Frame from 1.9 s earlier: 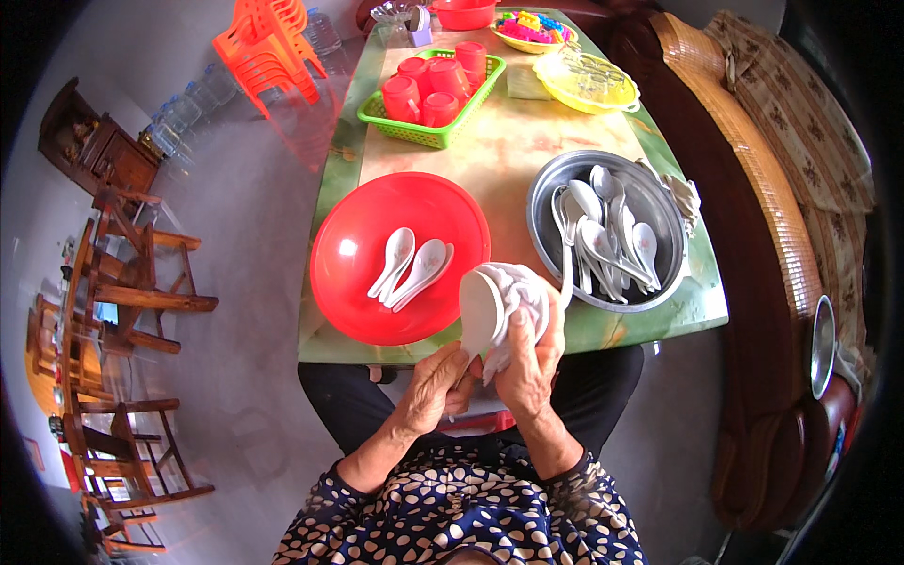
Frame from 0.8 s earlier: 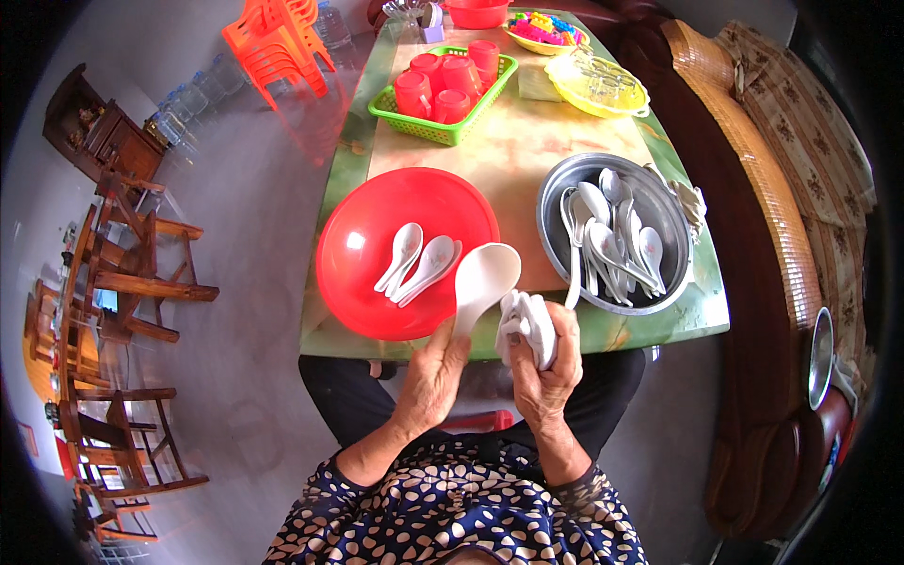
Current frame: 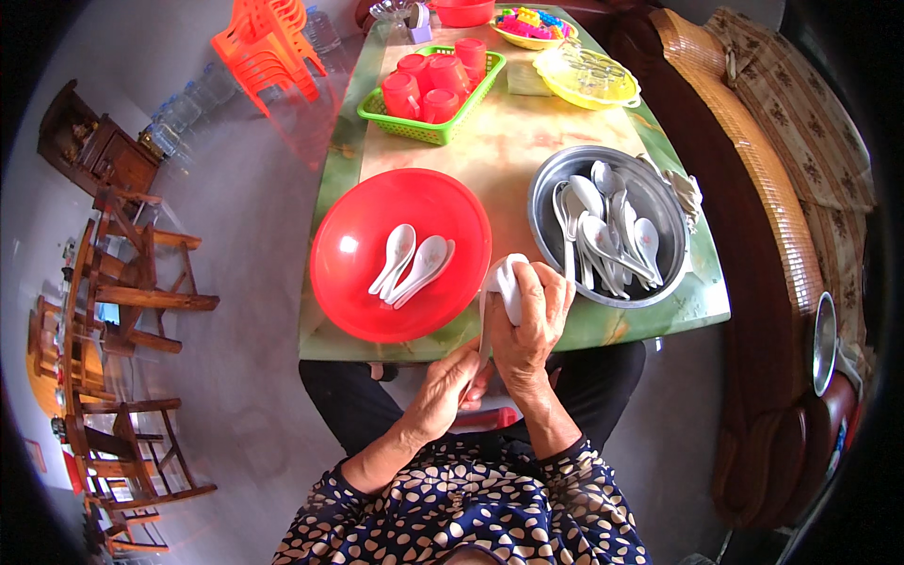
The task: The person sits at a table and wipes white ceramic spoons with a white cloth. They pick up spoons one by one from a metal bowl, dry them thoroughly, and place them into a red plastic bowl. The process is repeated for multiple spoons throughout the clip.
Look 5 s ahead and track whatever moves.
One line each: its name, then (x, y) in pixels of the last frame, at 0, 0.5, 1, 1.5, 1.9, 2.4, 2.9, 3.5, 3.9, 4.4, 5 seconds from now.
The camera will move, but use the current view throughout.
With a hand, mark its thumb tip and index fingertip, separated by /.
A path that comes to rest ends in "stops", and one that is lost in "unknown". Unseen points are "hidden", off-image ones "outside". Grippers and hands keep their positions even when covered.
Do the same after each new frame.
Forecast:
large plain white ladle spoon: (484, 328) (486, 321) (478, 326) (487, 294) (477, 333) (484, 292) (468, 289) (473, 283) (438, 292) (431, 303) (432, 309)
white cloth: (508, 285) (521, 334) (518, 311) (488, 334) (496, 299) (485, 318) (499, 298) (511, 313) (475, 319) (483, 369) (475, 356)
left hand: (477, 356)/(490, 331) (479, 356)/(479, 342) (476, 358)/(487, 339) (477, 359)/(479, 341) (474, 361)/(472, 339) (474, 358)/(479, 336) (465, 336)/(467, 308) (466, 356)/(432, 285) (432, 268)/(432, 241) (402, 258)/(419, 232) (408, 264)/(423, 239)
right hand: (494, 290)/(511, 266) (512, 347)/(517, 315) (512, 324)/(531, 288) (483, 348)/(483, 315) (489, 315)/(486, 281) (480, 329)/(482, 301) (484, 304)/(506, 287) (478, 332)/(500, 287) (454, 339)/(460, 297) (469, 382)/(462, 361) (455, 372)/(444, 350)

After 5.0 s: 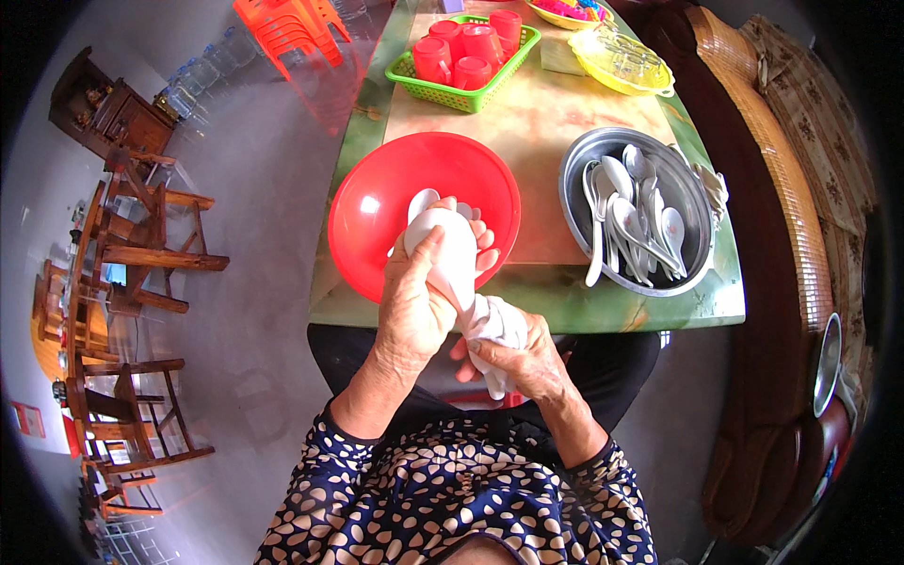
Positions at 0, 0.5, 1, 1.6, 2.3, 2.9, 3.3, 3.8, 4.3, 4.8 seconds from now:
large plain white ladle spoon: (456, 277) (438, 279) (454, 258) (453, 282) (454, 282) (418, 270) (418, 269) (417, 274) (435, 275) (439, 276)
white cloth: (496, 331) (461, 358) (459, 299) (457, 332) (462, 294) (459, 348) (472, 347) (469, 368) (470, 324) (482, 356)
left hand: (436, 228)/(452, 204) (432, 224)/(423, 196) (429, 237)/(462, 212) (413, 242)/(464, 222) (419, 244)/(461, 227) (359, 206)/(399, 187) (355, 208)/(397, 182) (350, 213)/(393, 188) (374, 248)/(427, 214) (378, 233)/(436, 205)
right hand: (474, 346)/(464, 322) (467, 377)/(475, 347) (456, 331)/(460, 263) (469, 344)/(451, 306) (455, 302)/(451, 271) (453, 373)/(454, 352) (469, 372)/(482, 348) (460, 378)/(470, 355) (458, 339)/(472, 316) (474, 370)/(492, 359)

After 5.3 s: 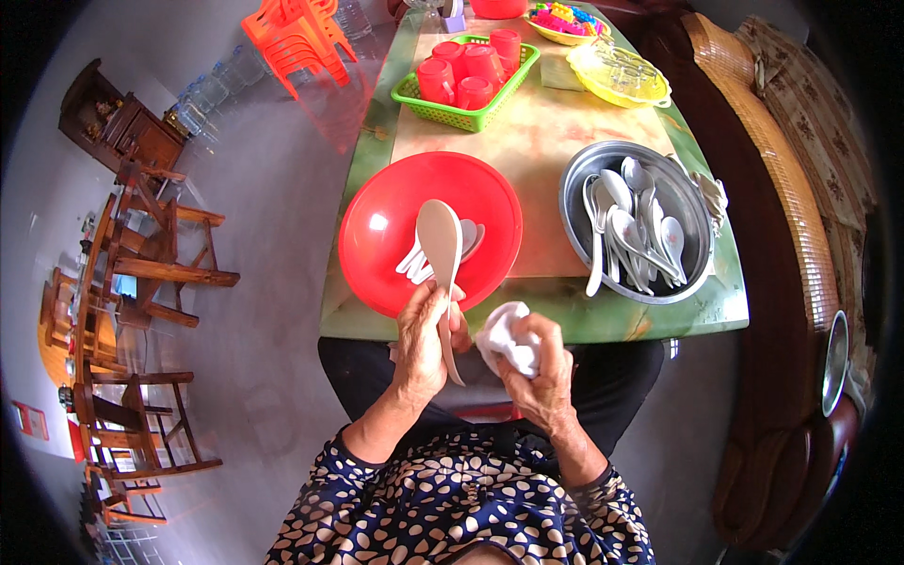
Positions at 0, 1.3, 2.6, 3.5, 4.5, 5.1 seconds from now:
large plain white ladle spoon: (444, 273) (481, 317) (405, 215) (387, 238) stops
white cloth: (508, 339) (522, 296) (537, 304) (518, 293) (546, 298) (543, 277)
left hand: (440, 288)/(459, 296) (472, 332)/(483, 341) (397, 231)/(389, 210) (446, 247)/(439, 214) (552, 290)/(547, 279) (567, 305)/(567, 279)
right hand: (495, 353)/(516, 327) (524, 284)/(509, 264) (537, 307)/(539, 279) (517, 294)/(523, 271) (556, 335)/(578, 322) (598, 283)/(618, 253)

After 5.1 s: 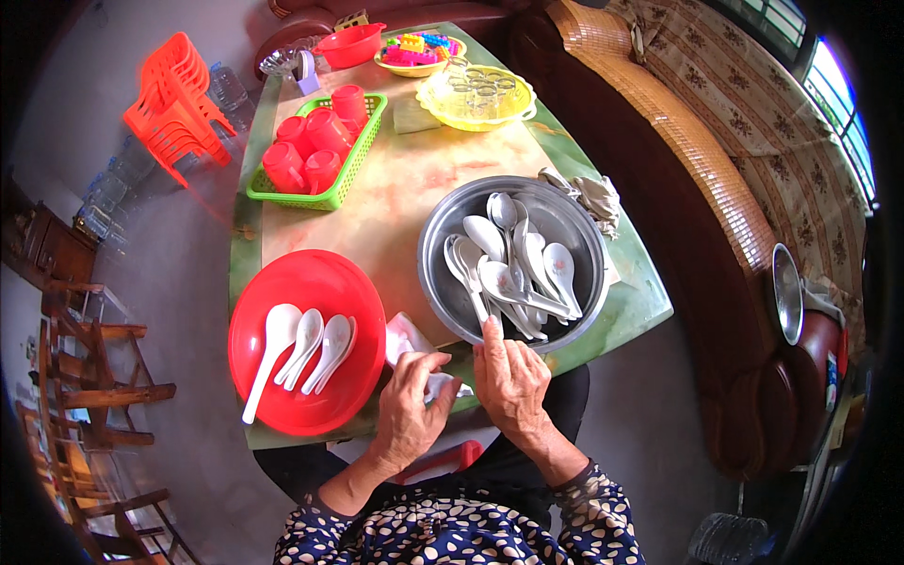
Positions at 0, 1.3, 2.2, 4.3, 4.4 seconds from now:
large white ladle spoon with blue pattern: (475, 292) (436, 298) (380, 396) stops
white cloth: (421, 360) (418, 366) (425, 353) (396, 357) (396, 358)
left hand: (455, 380)/(447, 355) (440, 330)/(465, 330) (387, 452)/(370, 404) (396, 453)/(378, 407) (395, 452)/(377, 407)
right hand: (482, 347)/(492, 315) (456, 435)/(486, 390) (431, 381)/(432, 346) (407, 378)/(399, 338) (406, 380)/(399, 339)

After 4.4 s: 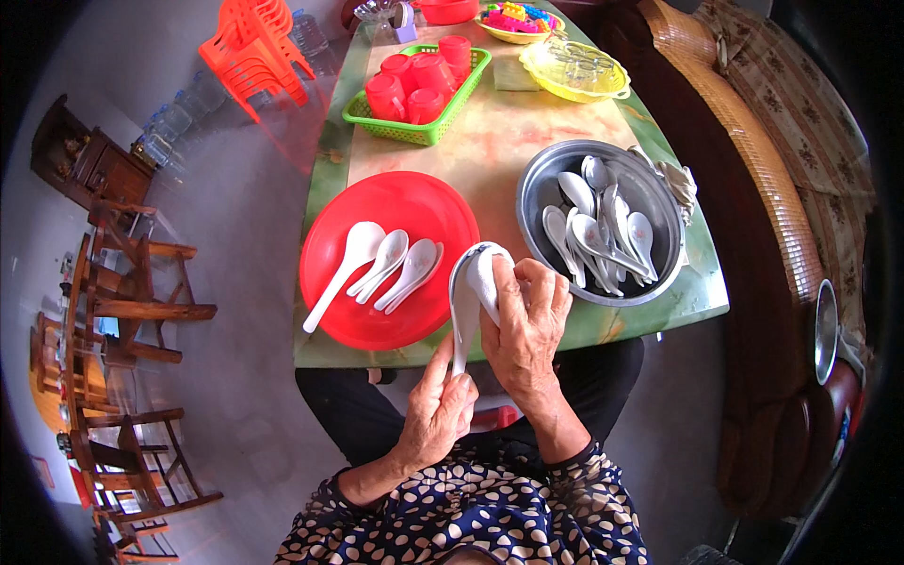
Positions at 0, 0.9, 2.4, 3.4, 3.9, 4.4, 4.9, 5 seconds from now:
large white ladle spoon with blue pattern: (463, 322) (459, 322) (494, 350) (474, 357) (465, 345) (483, 355) (474, 330) (471, 328)
white cloth: (489, 280) (475, 276) (527, 305) (505, 311) (496, 315) (503, 297) (472, 358) (474, 351)
left hand: (464, 379)/(453, 331) (462, 382)/(452, 335) (480, 393)/(477, 354) (472, 391)/(472, 355) (469, 382)/(477, 351) (476, 395)/(481, 360) (471, 389)/(481, 361) (472, 388)/(481, 359)
right hand: (492, 307)/(499, 259) (481, 298)/(482, 262) (522, 297)/(503, 271) (495, 316)/(493, 275) (475, 354)/(478, 308) (494, 313)/(503, 261) (463, 374)/(461, 339) (464, 366)/(464, 328)

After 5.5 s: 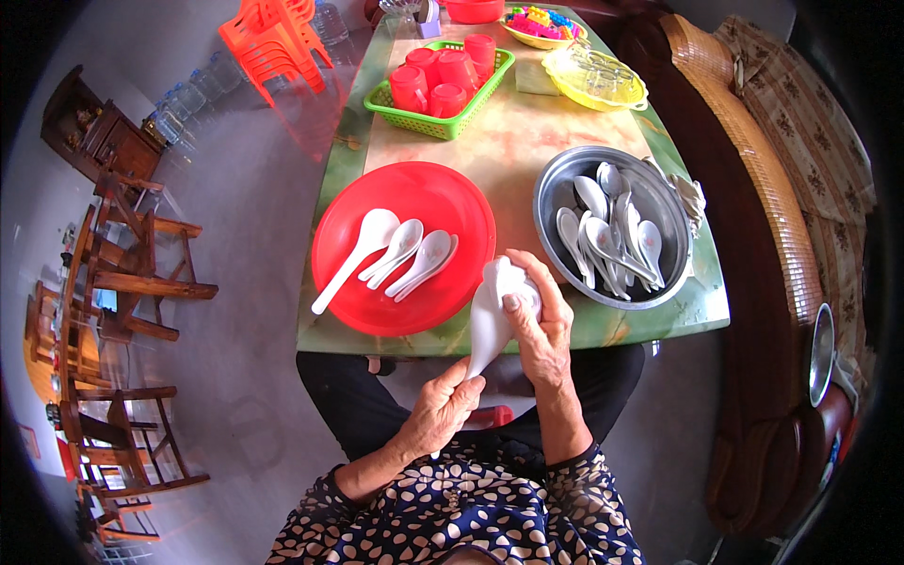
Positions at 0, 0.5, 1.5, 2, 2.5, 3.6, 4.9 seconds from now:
large white ladle spoon with blue pattern: (484, 343) (486, 341) (480, 349) (491, 324) (488, 354) (479, 352) (471, 356)
white cloth: (516, 290) (505, 331) (519, 310) (488, 340) (512, 303) (495, 336) (516, 325)
right hand: (501, 301)/(509, 261) (494, 351)/(502, 313) (509, 319)/(514, 285) (481, 366)/(460, 342) (497, 327)/(500, 292) (484, 360)/(477, 338) (502, 319)/(508, 296)

